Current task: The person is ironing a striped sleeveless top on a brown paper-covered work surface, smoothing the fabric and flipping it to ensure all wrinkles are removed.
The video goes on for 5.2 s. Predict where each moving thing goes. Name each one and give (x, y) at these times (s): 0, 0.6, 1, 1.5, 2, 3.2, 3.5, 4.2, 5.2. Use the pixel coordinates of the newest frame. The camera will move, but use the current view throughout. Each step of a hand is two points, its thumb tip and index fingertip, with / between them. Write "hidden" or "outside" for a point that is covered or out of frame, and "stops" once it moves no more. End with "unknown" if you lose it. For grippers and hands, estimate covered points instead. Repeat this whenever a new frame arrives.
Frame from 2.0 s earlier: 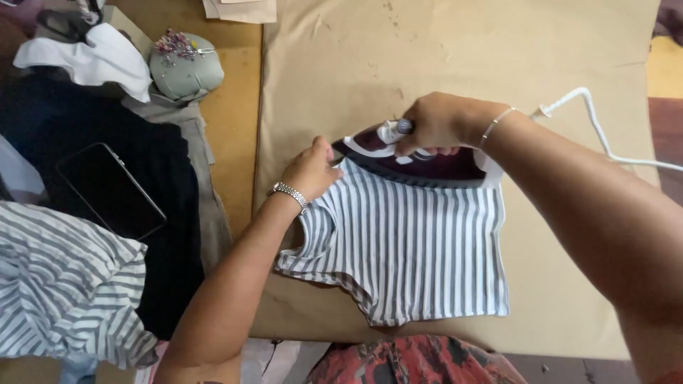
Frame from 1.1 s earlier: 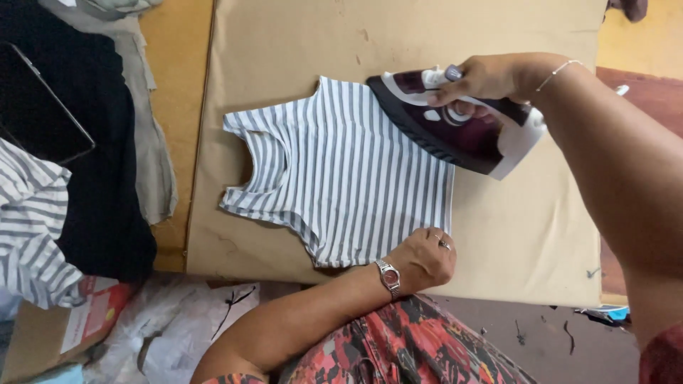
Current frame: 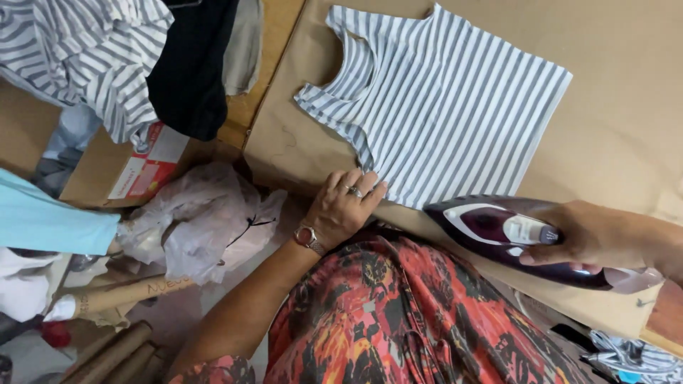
purple and white steam iron: (539, 241) (520, 218) (552, 158) (539, 163) (489, 164) (411, 156) (347, 111) (408, 185) (491, 146)
striped sleeveless top: (438, 112) (436, 108) (435, 119) (431, 117) (432, 116) (423, 102) (428, 100) (423, 94) (427, 125)
left hand: (374, 185)/(385, 182) (365, 188)/(362, 201) (379, 170)/(363, 164) (388, 177)/(366, 165) (371, 201)/(366, 176) (271, 89)/(278, 80) (264, 87)/(271, 85) (357, 220)/(362, 215) (453, 19)/outside
right hand: (520, 260)/(510, 240) (507, 238)/(481, 197) (531, 132)/(568, 158) (515, 146)/(534, 162) (471, 173)/(477, 173) (384, 151)/(411, 155) (314, 102)/(344, 111) (391, 202)/(414, 201) (477, 146)/(487, 140)

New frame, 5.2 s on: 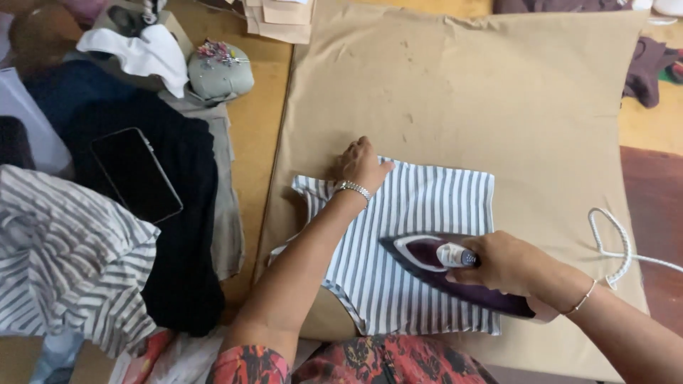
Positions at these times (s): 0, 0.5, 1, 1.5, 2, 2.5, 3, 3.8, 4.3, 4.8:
purple and white steam iron: (464, 272) (470, 231) (452, 208) (446, 203) (350, 196) (341, 203) (369, 224) (346, 207) (368, 260) (442, 207)
striped sleeveless top: (400, 243) (406, 246) (403, 246) (391, 251) (398, 254) (394, 256) (383, 264) (387, 259) (396, 244) (386, 246)
left hand: (391, 164)/(369, 150) (368, 169)/(380, 152) (368, 165)/(367, 140) (313, 191)/(288, 193) (281, 168)/(286, 154) (297, 279)/(283, 270) (278, 279)/(260, 296) (275, 279)/(269, 286) stops
right hand: (453, 278)/(459, 264) (453, 228)/(456, 214) (440, 211)/(434, 196) (441, 213)/(419, 189) (328, 192)/(347, 188) (315, 203)/(341, 199) (350, 227)/(377, 223) (320, 203)/(346, 200) (350, 272)/(363, 254) (423, 190)/(447, 198)

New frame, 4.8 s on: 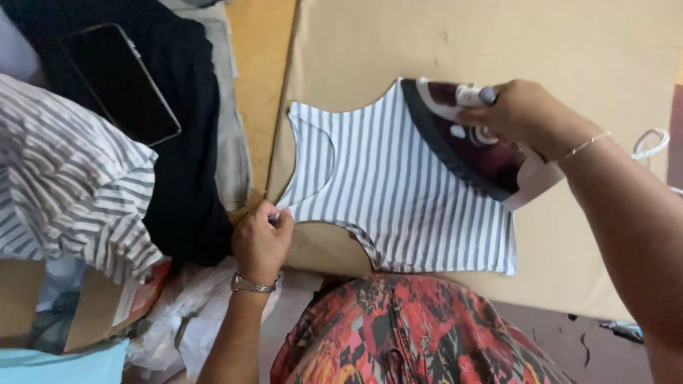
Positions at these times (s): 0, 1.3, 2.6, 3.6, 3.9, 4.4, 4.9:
purple and white steam iron: (477, 139) (539, 248) (594, 249) hidden hidden (644, 166) (644, 166)
striped sleeveless top: (406, 181) (414, 185) (423, 189) (423, 188) (416, 177) (477, 89) (479, 103)
left hand: (286, 213)/(277, 221) (306, 228)/(296, 218) (379, 279)/(382, 290) (384, 254)/(389, 270) (398, 245)/(398, 264) (436, 188)/(434, 173) (414, 182)/(416, 185)
right hand: (458, 117)/(483, 128) (546, 281)/(543, 254) (600, 263)/(593, 246) unknown

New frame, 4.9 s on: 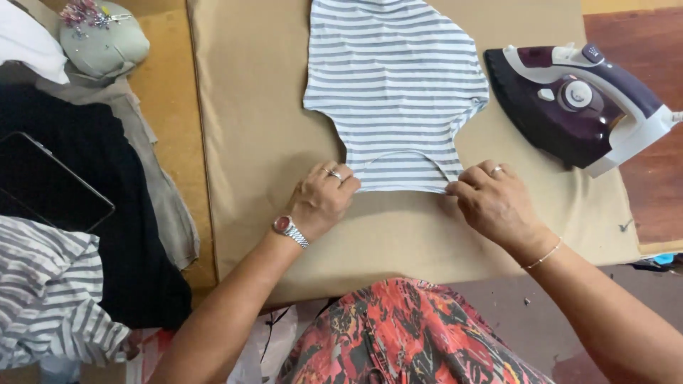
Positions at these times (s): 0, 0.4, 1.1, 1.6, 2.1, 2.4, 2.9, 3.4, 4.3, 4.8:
purple and white steam iron: (576, 107) (576, 107) (563, 162) (514, 243) (452, 224) (445, 224) (611, 199) (644, 4) (665, 52) (665, 52)
striped sleeveless top: (395, 91) (394, 110) (387, 112) (387, 110) (389, 105) (391, 108) (388, 123) (315, 139) (314, 140) (388, 181)
left hand: (350, 186)/(353, 188) (368, 241)/(378, 218) (347, 232)/(359, 221) (339, 214)/(343, 220) (343, 223)/(347, 217) (347, 225)/(345, 219) (333, 216)/(334, 223) (260, 205)/(255, 198) (338, 208)/(337, 209) (213, 195)/(215, 185)
right hand: (455, 193)/(453, 192) (482, 211)/(473, 180) (545, 136)/(580, 109) (486, 250)/(500, 212) (424, 239)/(432, 203) (412, 241)/(426, 203) (602, 171)/(627, 150) (663, 17)/outside (450, 110)/(450, 114) (547, 125)/(559, 83)

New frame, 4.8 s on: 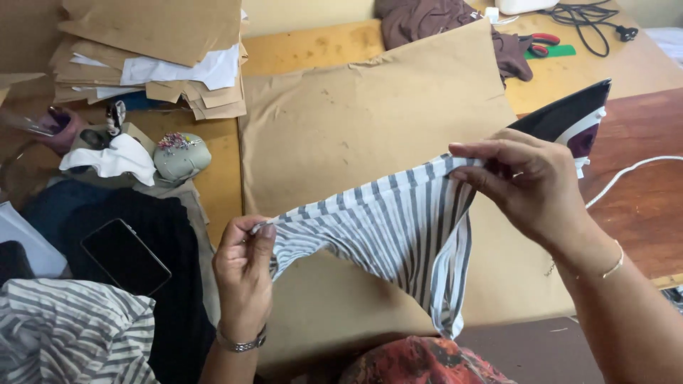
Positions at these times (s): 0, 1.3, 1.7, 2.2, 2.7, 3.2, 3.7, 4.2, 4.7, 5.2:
purple and white steam iron: (566, 128) (566, 128) (566, 128) (545, 133) (446, 247) (418, 210) (420, 236) (316, 223) (369, 232) (499, 214)
striped sleeveless top: (384, 229) (343, 239) (352, 233) (352, 230) (352, 230) (352, 230) (370, 236) (371, 238) (360, 230) (357, 236)
left hand: (270, 229)/(270, 225) (407, 196)/(405, 194) (437, 253)/(430, 218) (413, 306)/(411, 269) (406, 328)/(408, 292) (395, 324)/(399, 295) (271, 206)/(262, 203) (256, 190)/(252, 186) (337, 319)/(325, 308) (364, 337)/(348, 311)
right hand: (458, 171)/(455, 150) (446, 240)/(443, 231) (459, 250)/(455, 238) (540, 157)/(554, 150) (440, 227)/(469, 223) (404, 188)/(434, 188) (426, 235)/(437, 220) (308, 220)/(334, 200) (358, 224)/(386, 206) (484, 194)/(510, 179)

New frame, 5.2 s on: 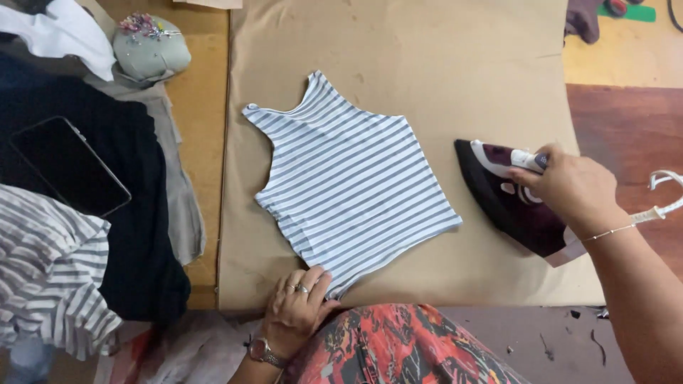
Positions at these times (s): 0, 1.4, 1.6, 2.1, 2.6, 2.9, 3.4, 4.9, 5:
purple and white steam iron: (521, 201) (554, 196) (554, 196) (554, 196) (554, 196) (554, 196) (554, 196) (556, 275) (555, 272)
striped sleeveless top: (350, 190) (365, 166) (353, 171) (361, 157) (357, 171) (359, 179) (361, 186) stops
left hand: (342, 305)/(328, 274) (272, 179)/(266, 185) (290, 228)/(286, 222) (303, 214)/(301, 214) (333, 246)/(322, 230) (335, 262)/(336, 259) (337, 273)/(332, 274) (271, 270)/(275, 265) (269, 267)/(275, 265)
right hand: (507, 173)/(541, 162) (451, 240)/(458, 236) (444, 241)/(449, 234) (466, 156)/(468, 156) (453, 220)/(465, 215) (450, 238)/(453, 229) (456, 235)/(449, 206) (554, 273)/(567, 282) (560, 274)/(586, 289)

